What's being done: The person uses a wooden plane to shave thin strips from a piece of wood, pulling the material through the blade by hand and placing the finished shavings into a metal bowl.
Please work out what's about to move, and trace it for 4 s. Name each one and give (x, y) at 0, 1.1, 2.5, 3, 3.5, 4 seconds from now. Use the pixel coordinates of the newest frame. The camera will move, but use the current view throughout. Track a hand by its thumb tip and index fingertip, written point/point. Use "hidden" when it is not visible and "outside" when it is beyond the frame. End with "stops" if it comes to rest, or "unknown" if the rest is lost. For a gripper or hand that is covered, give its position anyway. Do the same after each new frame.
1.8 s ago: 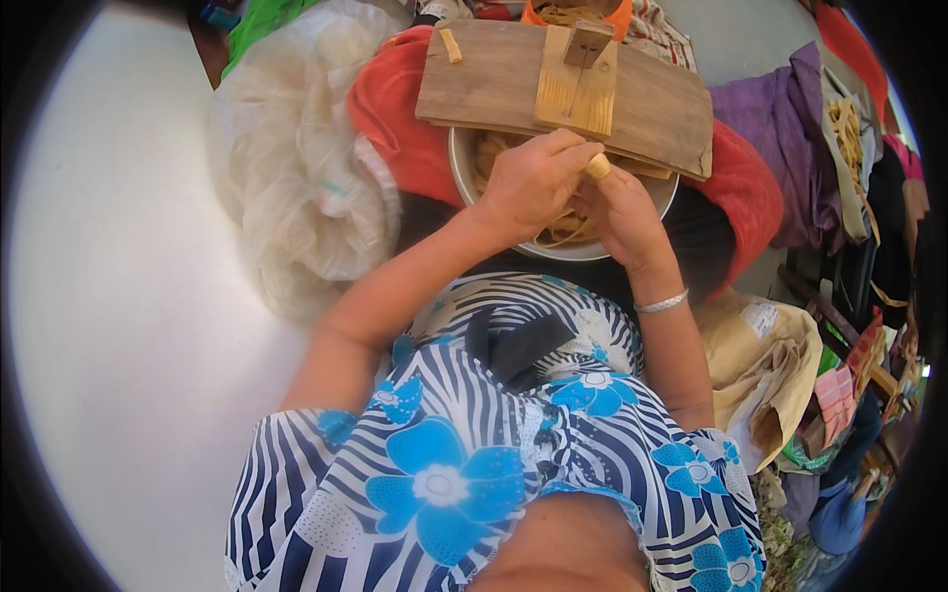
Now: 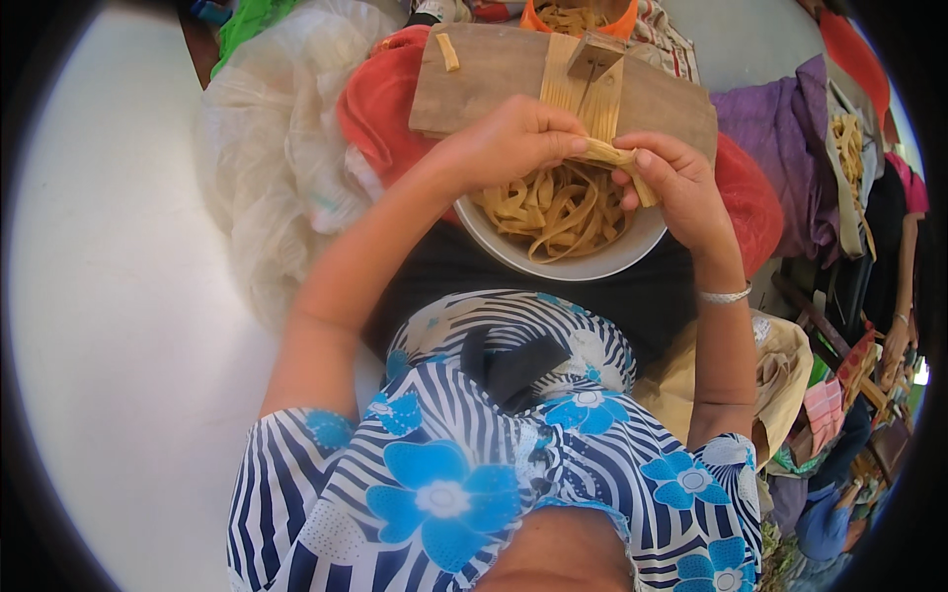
pale yellow flat strip: (610, 154) (583, 160) (599, 182) (614, 169) (593, 187) (595, 162)
left hand: (578, 143)/(577, 157) (572, 155)/(566, 171) (576, 192)/(588, 177) (605, 174)/(595, 173) (564, 198)/(557, 191) (573, 162)/(569, 163)
right hand: (636, 154)/(619, 148) (605, 144)/(610, 144) (592, 182)/(572, 183) (597, 183)/(594, 163) (668, 156)/(670, 126) (621, 165)/(613, 165)

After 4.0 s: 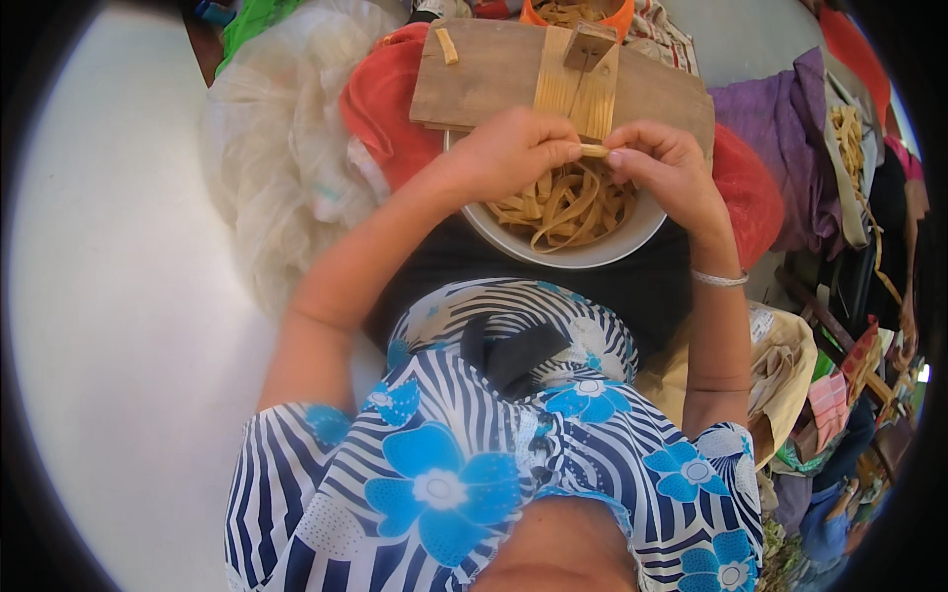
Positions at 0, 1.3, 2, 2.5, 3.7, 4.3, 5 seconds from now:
pale yellow flat strip: (592, 151) (587, 228) (615, 144) (601, 174) (583, 97) (567, 114) (671, 143)
left hand: (570, 150)/(567, 152) (596, 186)/(585, 192) (598, 173)/(604, 159) (604, 186)/(607, 166) (553, 90)/(556, 93) (567, 128)/(571, 134) (651, 197)/(669, 158)
right hand: (618, 153)/(610, 153) (603, 232)/(609, 244) (623, 149)/(617, 128) (595, 175)/(582, 168) (621, 100)/(614, 106) (589, 115)/(594, 120) (665, 140)/(648, 113)

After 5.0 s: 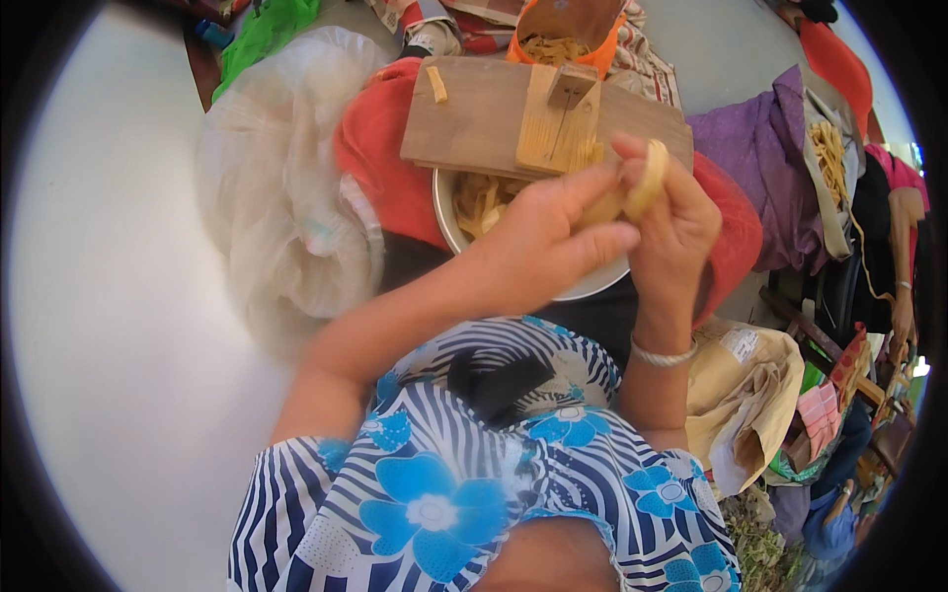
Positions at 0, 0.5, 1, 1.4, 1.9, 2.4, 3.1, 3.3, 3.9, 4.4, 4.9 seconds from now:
pale yellow flat strip: (646, 181) (585, 202) (588, 194) (542, 220) (567, 166) (529, 125) (525, 246) (521, 272) (551, 257) (601, 165) (586, 213)
left hand: (627, 233)/(644, 194) (560, 213)/(573, 192) (576, 199)/(567, 193) (522, 215)/(517, 211) (545, 168)/(549, 167) (520, 121)/(515, 118) (501, 258)/(524, 221) (509, 272)/(521, 254) (563, 208)/(550, 211) (593, 201)/(603, 189) (578, 225)/(583, 204)
right hand: (641, 178)/(626, 153) (579, 203)/(566, 205) (588, 208)/(584, 197) (617, 192)/(608, 168) (595, 165)/(586, 167) (592, 146)/(589, 143) (631, 520)/(598, 512) (605, 343)/(595, 320) (561, 266)/(561, 269) (597, 166)/(597, 148) (582, 204)/(560, 199)

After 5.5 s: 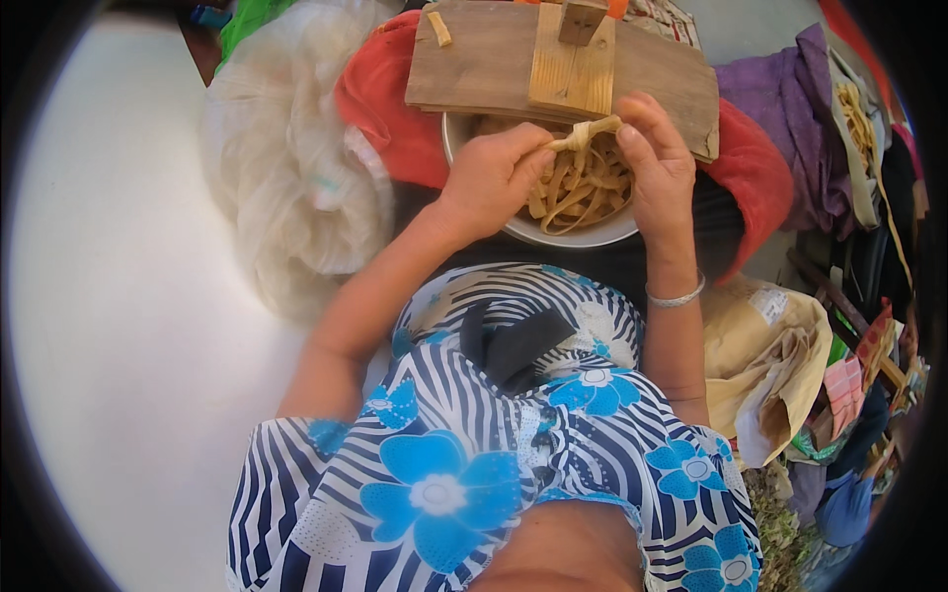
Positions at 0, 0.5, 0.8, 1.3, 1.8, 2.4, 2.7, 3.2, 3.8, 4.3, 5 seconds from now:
pale yellow flat strip: (582, 135) (605, 128) (606, 120) (576, 68) (567, 119) (690, 143) (616, 113) (607, 158) (579, 146) (589, 111) (547, 66)
left hand: (554, 159)/(557, 150) (570, 123)/(570, 116) (572, 117)/(571, 110) (544, 61)/(544, 69) (573, 126)/(582, 124) (665, 189)/(677, 147) (594, 142)/(602, 135) (600, 172)/(605, 147) (551, 167)/(548, 167) (562, 103)/(566, 109) (532, 62)/(531, 71)
right hand: (637, 125)/(636, 103) (623, 137)/(619, 151) (623, 109)/(612, 113) (609, 73)/(604, 76) (575, 99)/(578, 99) (678, 137)/(658, 114) (622, 123)/(620, 108) (604, 153)/(587, 138) (623, 129)/(616, 119) (617, 109)/(608, 109) (610, 89)/(611, 78)

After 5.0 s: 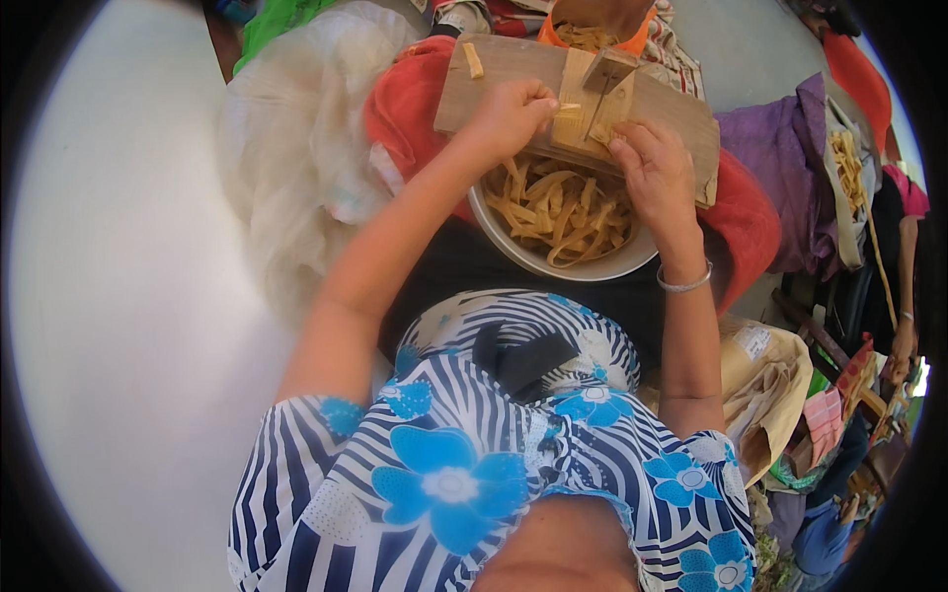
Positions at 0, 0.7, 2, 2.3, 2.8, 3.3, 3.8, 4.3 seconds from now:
pale yellow flat strip: (567, 111) (566, 192) (605, 192) (607, 198) (590, 184) (594, 191) (628, 198) hidden
left hand: (553, 105)/(551, 114) (559, 121)/(576, 123) (600, 200)/(589, 196) (606, 202)/(602, 194) (590, 192)/(591, 189) (582, 184)/(590, 168) (615, 190)/(626, 180) (693, 352)/(715, 358)
right hand: (623, 139)/(624, 128) (589, 207)/(587, 182) (633, 191)/(623, 183) (621, 179)/(612, 176) (595, 190)/(589, 181) (603, 189)/(590, 179) (653, 203)/(615, 184) (690, 414)/(658, 374)

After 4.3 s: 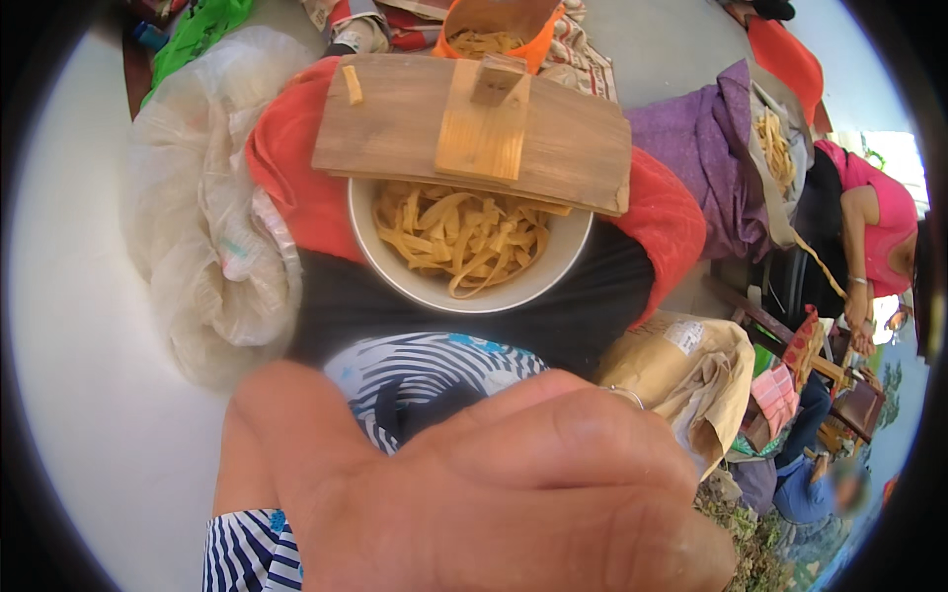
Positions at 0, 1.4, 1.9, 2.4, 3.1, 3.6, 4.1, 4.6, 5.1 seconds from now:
wide pale yellow flat strip: hidden hidden hidden hidden (542, 208) (543, 211) (546, 216) (517, 296) (558, 192)
left hand: (582, 448)/(608, 461) (483, 215)/(484, 215) (473, 258)/(470, 250) (490, 276)/(480, 271) (531, 245)/(538, 227) (552, 269)/(573, 259) (532, 185)/(512, 193) (504, 177)/(497, 188) (525, 215)/(537, 219)
right hand: (598, 486)/(551, 452) (501, 229)/(493, 205) (518, 269)/(518, 266) (523, 271)/(523, 268) (566, 268)/(570, 255) (578, 213)/(582, 226) (601, 202)/(590, 190) (514, 314)/(495, 309) (546, 183)/(542, 153)

